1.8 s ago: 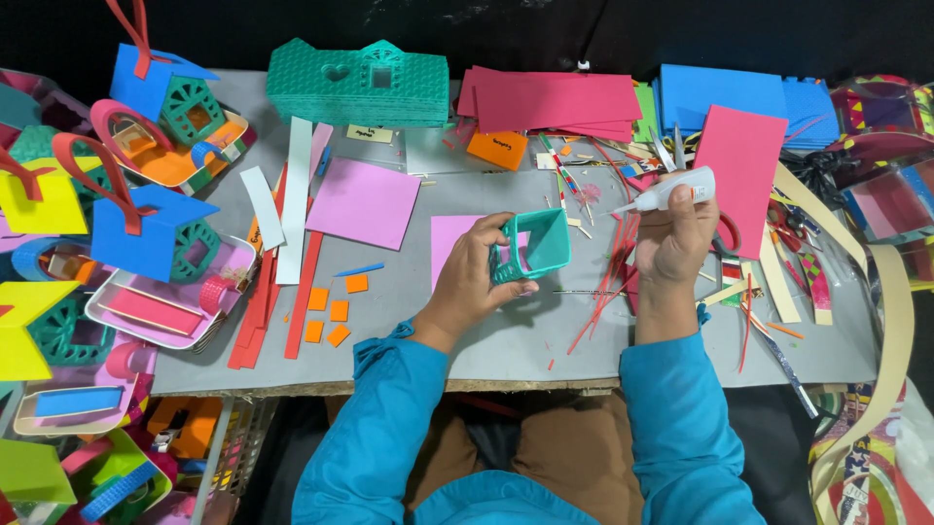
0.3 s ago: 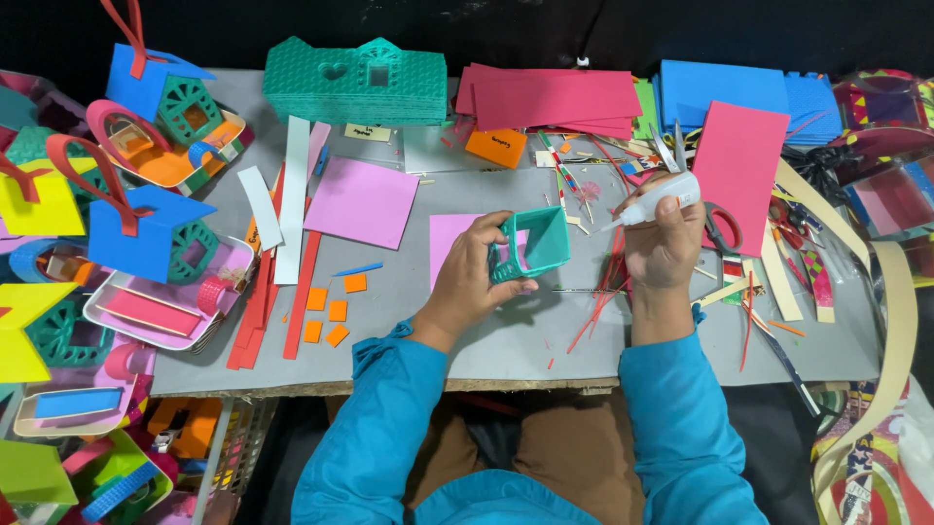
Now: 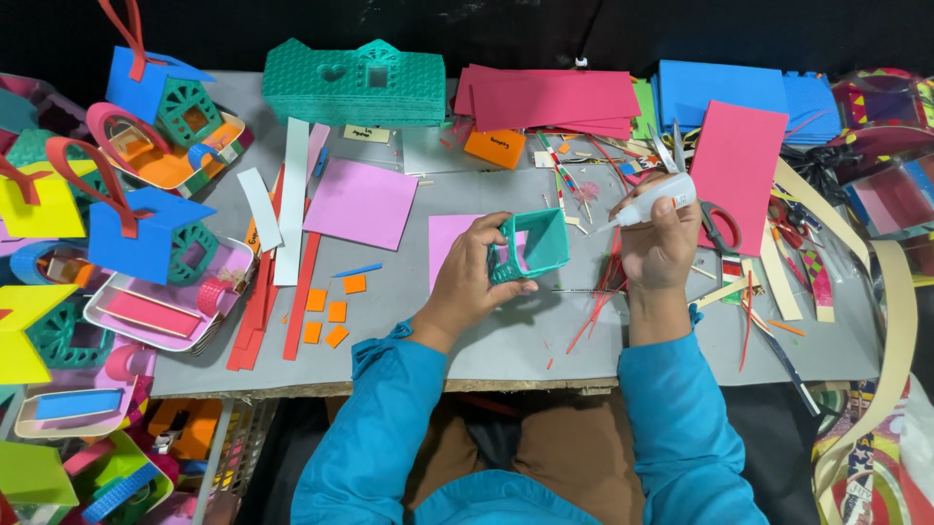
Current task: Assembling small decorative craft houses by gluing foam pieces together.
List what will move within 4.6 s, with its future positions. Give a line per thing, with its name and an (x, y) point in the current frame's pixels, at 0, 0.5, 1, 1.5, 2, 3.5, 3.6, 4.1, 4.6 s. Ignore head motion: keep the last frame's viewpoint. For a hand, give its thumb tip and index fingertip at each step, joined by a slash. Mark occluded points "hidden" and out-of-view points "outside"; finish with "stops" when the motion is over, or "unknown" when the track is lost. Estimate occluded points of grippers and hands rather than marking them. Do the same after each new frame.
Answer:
teal foam house frame: (530, 245) (530, 245) (531, 245) (532, 247) (500, 219) (525, 179) (567, 161) (510, 236) (496, 234)
small white glue bottle: (657, 200) (643, 203) (638, 204) (635, 206) (631, 165) (608, 188) stops
left hand: (538, 286)/(503, 243) (539, 287)/(504, 243) (541, 286)/(505, 244) (542, 287)/(506, 242) (510, 253)/(465, 222) (377, 208)/(427, 201) (386, 206)/(406, 195) (492, 262)/(462, 215) (481, 252)/(446, 225)
right hand: (664, 198)/(643, 193) (647, 201)/(630, 196) (642, 203)/(625, 196) (640, 203)/(623, 193) (628, 170)/(649, 166) (551, 211)/(553, 207) (576, 198)/(583, 196) (537, 245)/(547, 243) (516, 261)/(525, 199)

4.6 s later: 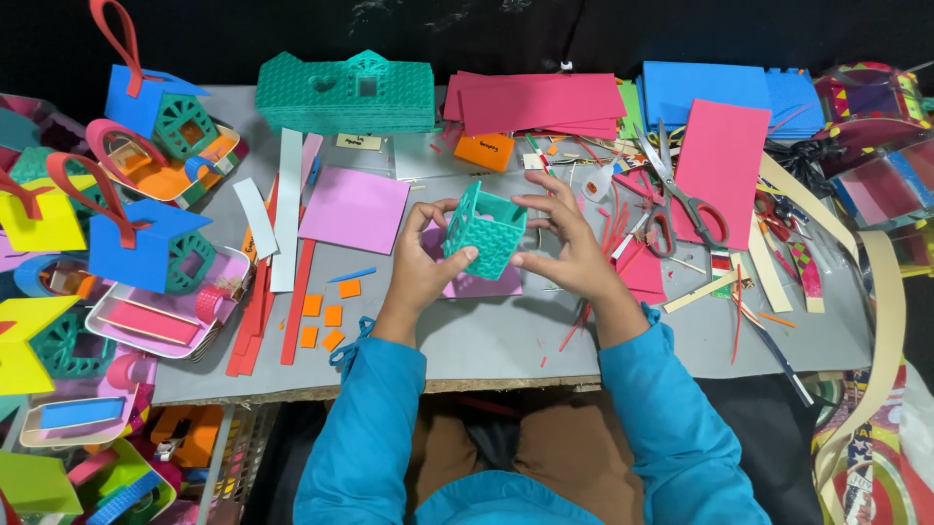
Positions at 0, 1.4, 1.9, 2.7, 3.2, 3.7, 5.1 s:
teal foam house frame: (485, 230) (545, 190) (540, 186) (558, 187) (540, 213) (525, 235) (535, 255)
pink foam square: (474, 268) (465, 257) (450, 244) (444, 231) (441, 238) (431, 240) (433, 233)
left hand: (471, 248)/(437, 224) (475, 297)/(451, 208) (411, 217)/(394, 192) (502, 273)/(425, 168) (484, 299)/(442, 178) (464, 294)/(442, 182) (495, 308)/(437, 183)
right hand: (504, 256)/(511, 196) (569, 217)/(570, 198) (568, 203)/(568, 173) (588, 213)/(590, 183) (555, 243)/(561, 222) (523, 275)/(544, 218) (534, 299)/(562, 244)

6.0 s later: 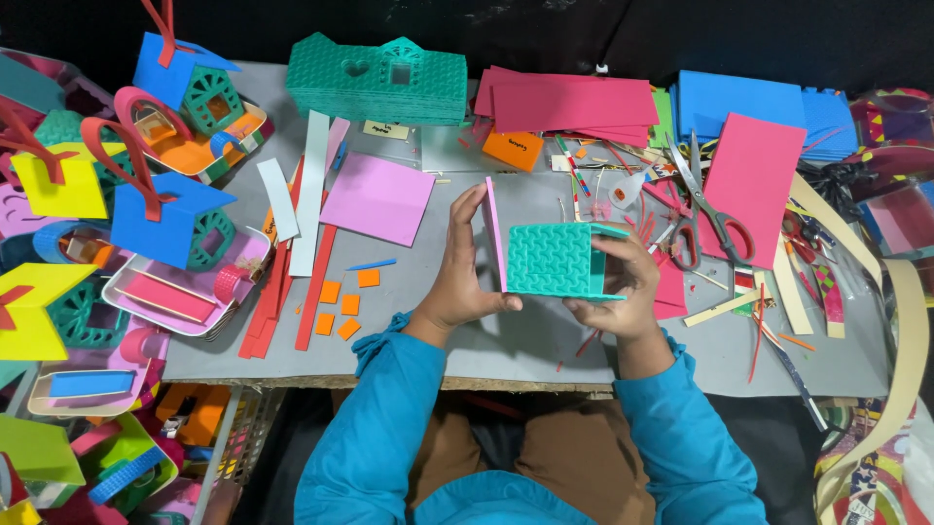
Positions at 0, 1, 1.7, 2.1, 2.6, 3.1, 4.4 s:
pink foam square: (496, 236) (507, 241) stops
left hand: (530, 315)/(485, 186) (500, 255)/(516, 193) (510, 254)/(478, 179) (512, 254)/(477, 180) (514, 255)/(474, 179) (517, 254)/(501, 183) (519, 256)/(526, 205)

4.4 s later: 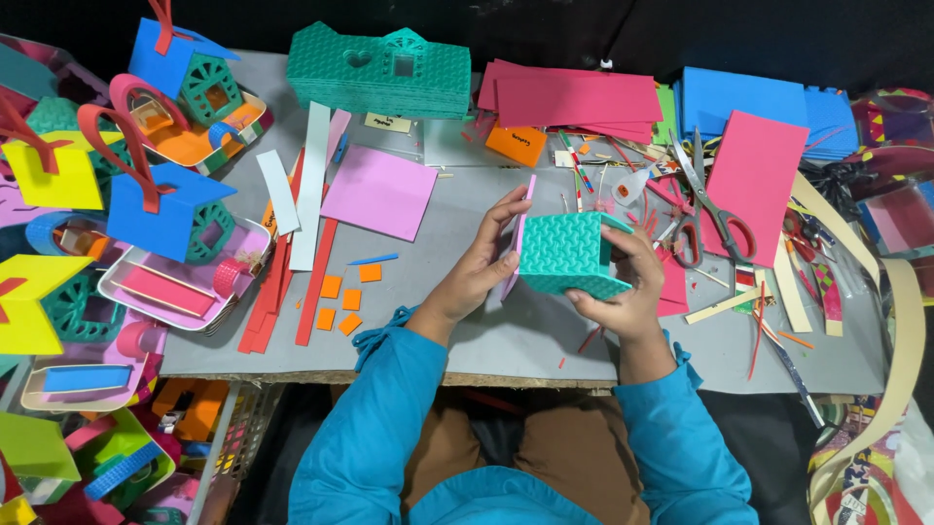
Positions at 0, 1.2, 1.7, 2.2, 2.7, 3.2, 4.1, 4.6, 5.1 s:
teal foam house frame: (569, 254) (560, 250) (556, 242) (561, 227) (562, 216) (561, 217) (559, 219) (561, 224) (561, 239)
left hand: (524, 253)/(531, 201) (510, 238)/(519, 231) (502, 233)/(496, 181) (505, 236)/(509, 213) (515, 246)/(513, 203) (515, 246)/(510, 202) (512, 250)/(512, 203) (508, 267)/(508, 207) (506, 279)/(508, 205)
right hand: (561, 291)/(599, 229) (549, 287)/(589, 226) (546, 277)/(585, 215) (546, 259)/(580, 194) (547, 244)/(584, 180) (548, 245)/(585, 181) (543, 248)/(582, 185) (541, 261)/(584, 196) (536, 280)/(587, 208)

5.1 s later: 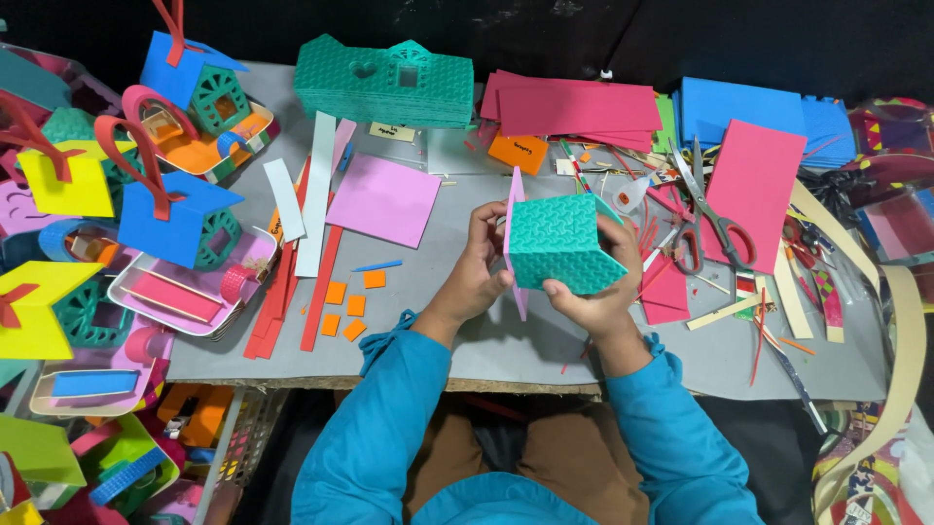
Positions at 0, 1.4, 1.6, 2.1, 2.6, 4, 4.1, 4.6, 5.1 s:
teal foam house frame: (562, 245) (532, 241) (541, 212) (550, 209) (536, 213) (522, 223) stops
pink foam square: (515, 244) (494, 286) (491, 249) (504, 230) (510, 249) (513, 271) stops
left hand: (507, 285)/(510, 212) (415, 192)/(497, 190) (404, 190)/(490, 185) (478, 230)/(464, 184) (496, 268)/(474, 193) (518, 272)/(490, 226) (509, 270)/(490, 222) (512, 268)/(491, 216) (507, 267)/(489, 213)
right hand: (537, 286)/(587, 215) (527, 290)/(556, 233) (556, 236)/(568, 230) (558, 225)/(571, 232) (563, 233)/(559, 214) (558, 238)/(554, 211) (556, 239)/(551, 212) (545, 242)/(549, 214) (545, 244)/(549, 219)

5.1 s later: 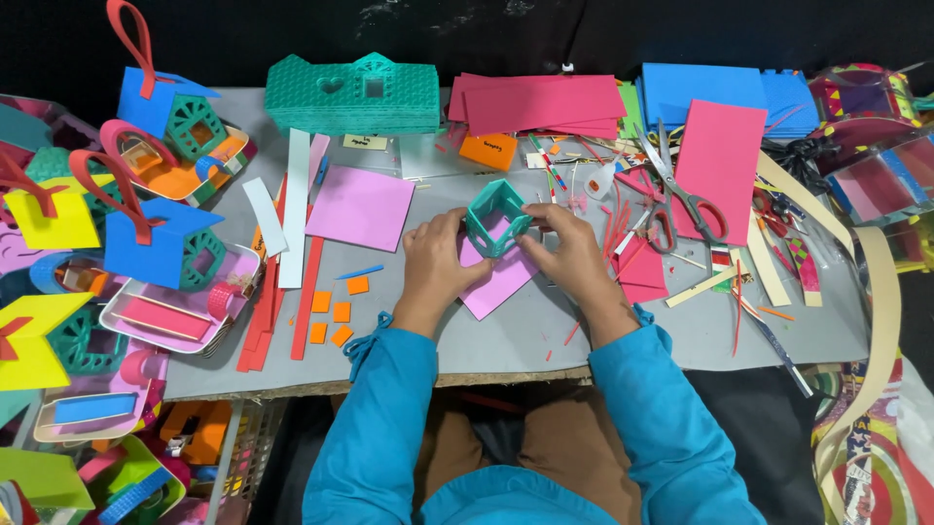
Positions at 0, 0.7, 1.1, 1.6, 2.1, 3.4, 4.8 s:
teal foam house frame: (498, 217) (499, 217) (498, 217) (498, 217) (496, 220) (546, 203) (507, 209)
pink foam square: (492, 267) (494, 266) (492, 266) (491, 267) (489, 266) (488, 207) (477, 247)
left hand: (490, 264)/(468, 213) (499, 262)/(487, 194) (491, 260)/(488, 205) (490, 261)/(487, 202) (485, 264)/(458, 227) (491, 243)/(487, 206) (456, 216)/(450, 193)
right hand: (524, 238)/(524, 213) (547, 223)/(527, 210) (550, 228)/(526, 210) (551, 229)/(527, 209) (537, 237)/(523, 211) (514, 242)/(535, 217) (503, 251)/(530, 194)

